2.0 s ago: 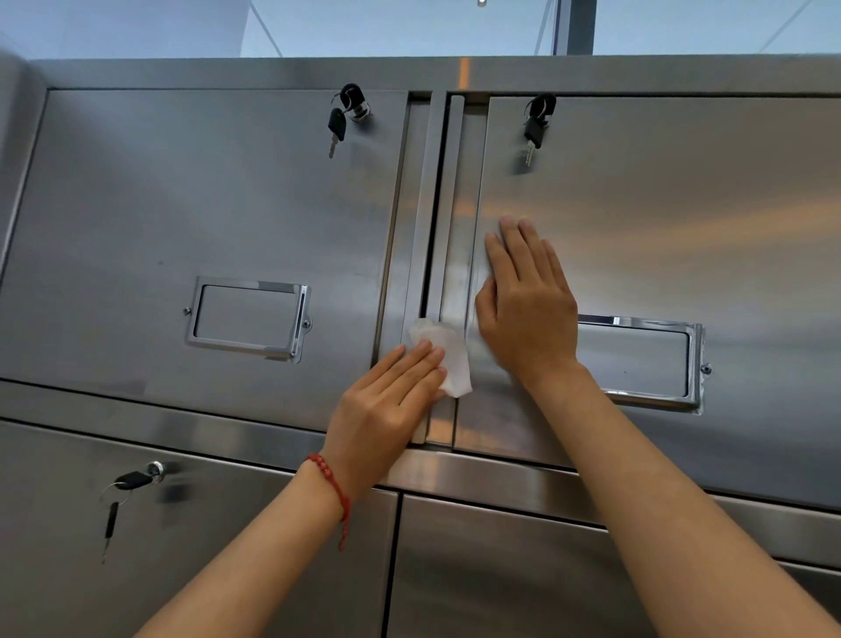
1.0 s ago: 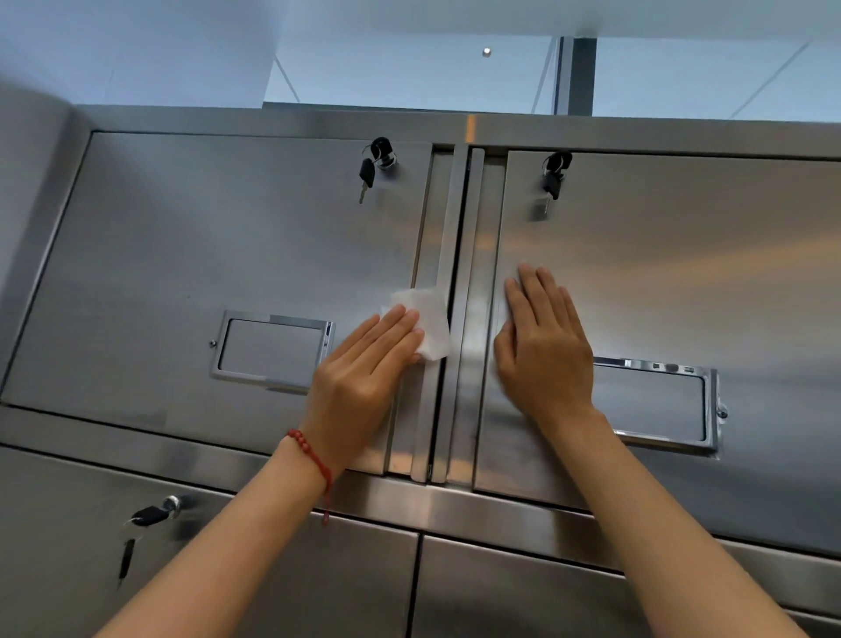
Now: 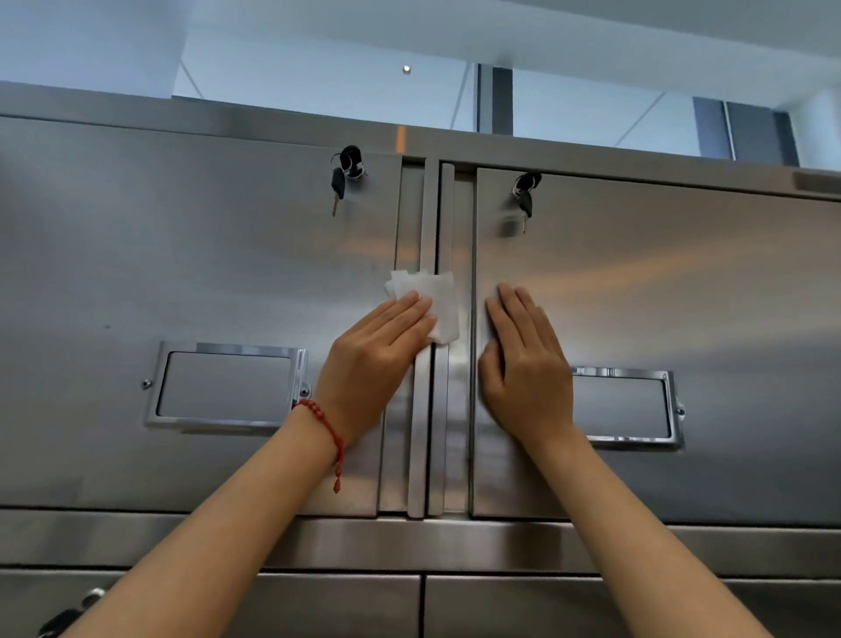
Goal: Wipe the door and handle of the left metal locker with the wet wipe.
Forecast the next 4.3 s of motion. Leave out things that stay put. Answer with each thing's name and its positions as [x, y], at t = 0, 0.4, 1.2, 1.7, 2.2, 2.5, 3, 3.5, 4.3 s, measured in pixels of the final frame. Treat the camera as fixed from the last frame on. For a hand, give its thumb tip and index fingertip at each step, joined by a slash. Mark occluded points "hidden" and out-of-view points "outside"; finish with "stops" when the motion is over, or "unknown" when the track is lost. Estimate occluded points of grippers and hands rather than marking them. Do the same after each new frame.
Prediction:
white wet wipe: [427, 304] [428, 309] [427, 295] [429, 282] [429, 273] [431, 274] [431, 263] [433, 256] [437, 249]
left hand: [418, 354]/[427, 319] [421, 359]/[428, 325] [423, 339]/[429, 309] [425, 325]/[429, 297] [428, 317]/[431, 289] [427, 315]/[432, 290] [428, 303]/[433, 279] [430, 297]/[435, 273] [432, 289]/[436, 266]

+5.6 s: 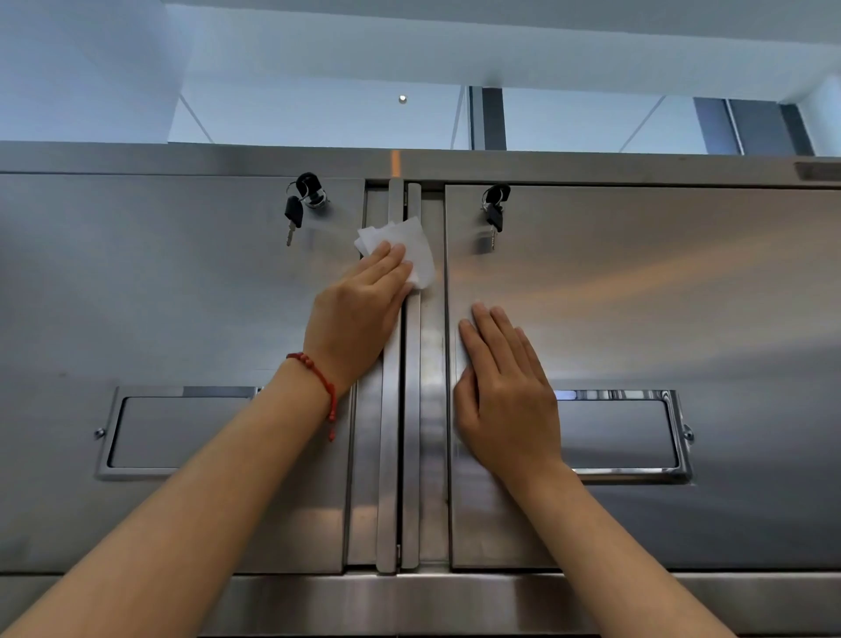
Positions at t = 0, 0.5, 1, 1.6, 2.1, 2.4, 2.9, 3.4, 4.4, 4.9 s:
white wet wipe: [399, 251] [399, 242] [400, 235] [400, 218] [399, 215] [399, 209] [399, 217] [398, 240] [396, 287] [396, 295]
left hand: [401, 289]/[400, 267] [403, 279]/[400, 258] [403, 268]/[400, 249] [406, 251]/[403, 232] [407, 245]/[403, 226] [405, 238]/[402, 219] [405, 249]/[403, 230] [407, 281]/[402, 257] [408, 332]/[405, 302] [408, 342]/[406, 311]

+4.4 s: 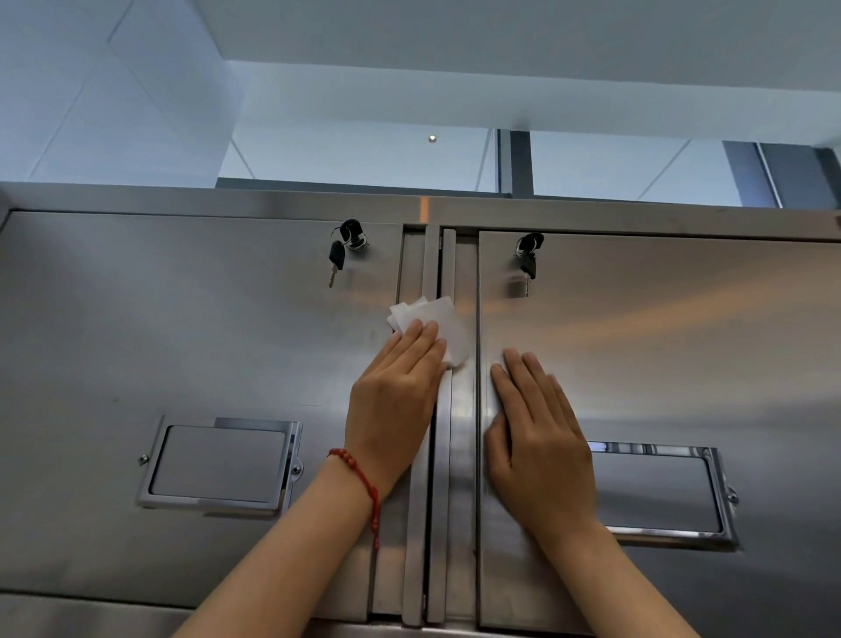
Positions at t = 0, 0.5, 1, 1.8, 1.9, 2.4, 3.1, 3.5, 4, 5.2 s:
white wet wipe: [430, 329] [429, 337] [430, 344] [430, 373] [430, 366] [429, 378] [426, 410] [425, 423] [423, 439] [420, 442]
left hand: [439, 373]/[437, 344] [439, 384]/[438, 352] [438, 393]/[437, 361] [443, 411]/[433, 385] [436, 412]/[433, 379] [439, 415]/[432, 387] [433, 448]/[430, 418] [429, 464]/[429, 432] [429, 479]/[429, 448] [425, 483]/[425, 452]

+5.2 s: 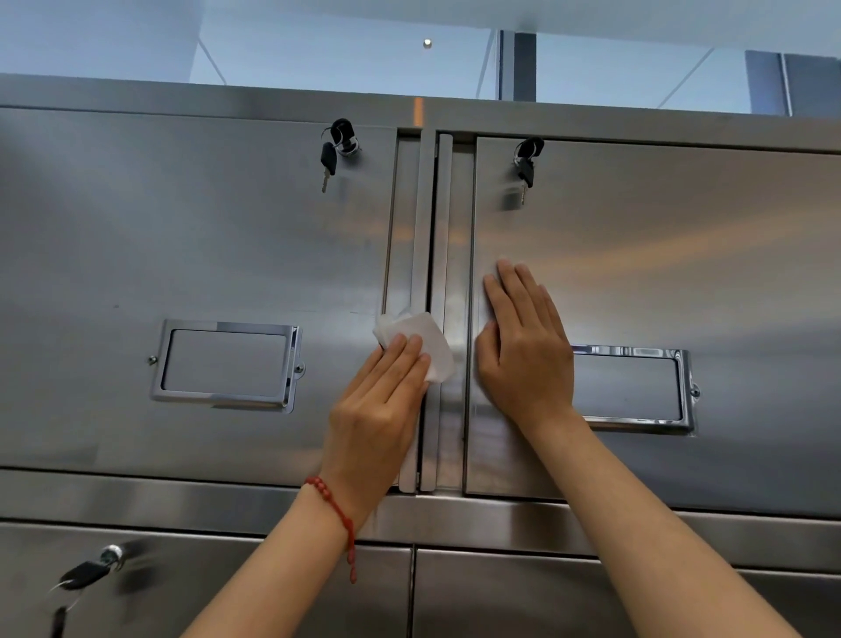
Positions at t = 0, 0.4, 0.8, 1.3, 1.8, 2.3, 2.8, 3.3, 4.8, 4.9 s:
white wet wipe: [415, 345] [414, 345] [415, 354] [413, 373] [413, 391] [413, 402] [413, 412] [412, 415] [409, 457] [409, 458]
left hand: [420, 379]/[419, 353] [418, 386]/[420, 355] [414, 396]/[419, 363] [414, 418]/[418, 383] [412, 446]/[419, 405] [411, 460]/[420, 415] [413, 464]/[418, 424] [412, 465]/[417, 425] [417, 498]/[418, 465] [411, 505]/[418, 466]

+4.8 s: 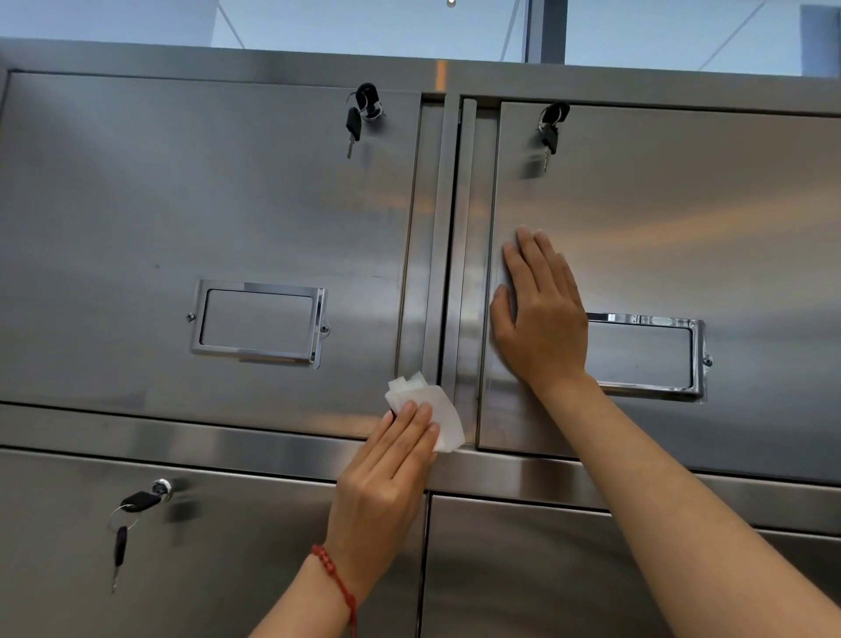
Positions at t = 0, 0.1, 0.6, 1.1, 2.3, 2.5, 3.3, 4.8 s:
white wet wipe: [426, 413] [426, 414] [427, 405] [428, 389] [432, 350] [433, 335] [439, 261] [449, 148]
left hand: [433, 450]/[434, 420] [427, 457]/[434, 421] [434, 442]/[434, 411] [434, 430]/[434, 397] [438, 380]/[437, 355] [440, 365]/[439, 341] [442, 297]/[443, 270] [453, 187]/[451, 161]

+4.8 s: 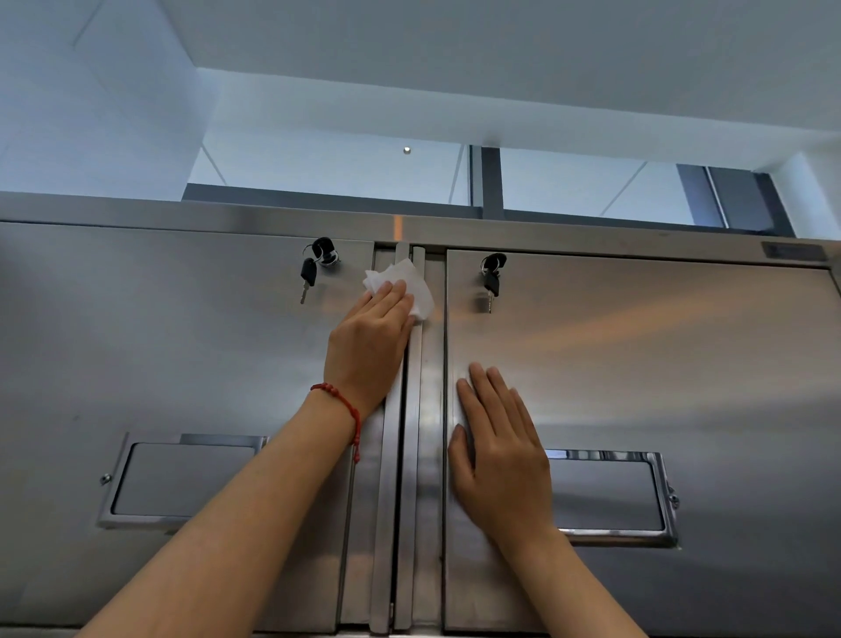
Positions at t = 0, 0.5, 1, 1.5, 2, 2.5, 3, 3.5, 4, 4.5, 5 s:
white wet wipe: [401, 289] [399, 302] [403, 369] [437, 555] outside outside outside outside outside outside outside
left hand: [406, 324]/[404, 301] [402, 345]/[403, 317] [411, 416]/[410, 386] [438, 610]/[435, 566] outside outside unknown
right hand: [460, 423]/[464, 380] [462, 424]/[463, 380] [468, 472]/[462, 431] [527, 620]/[512, 566] outside outside outside outside unknown

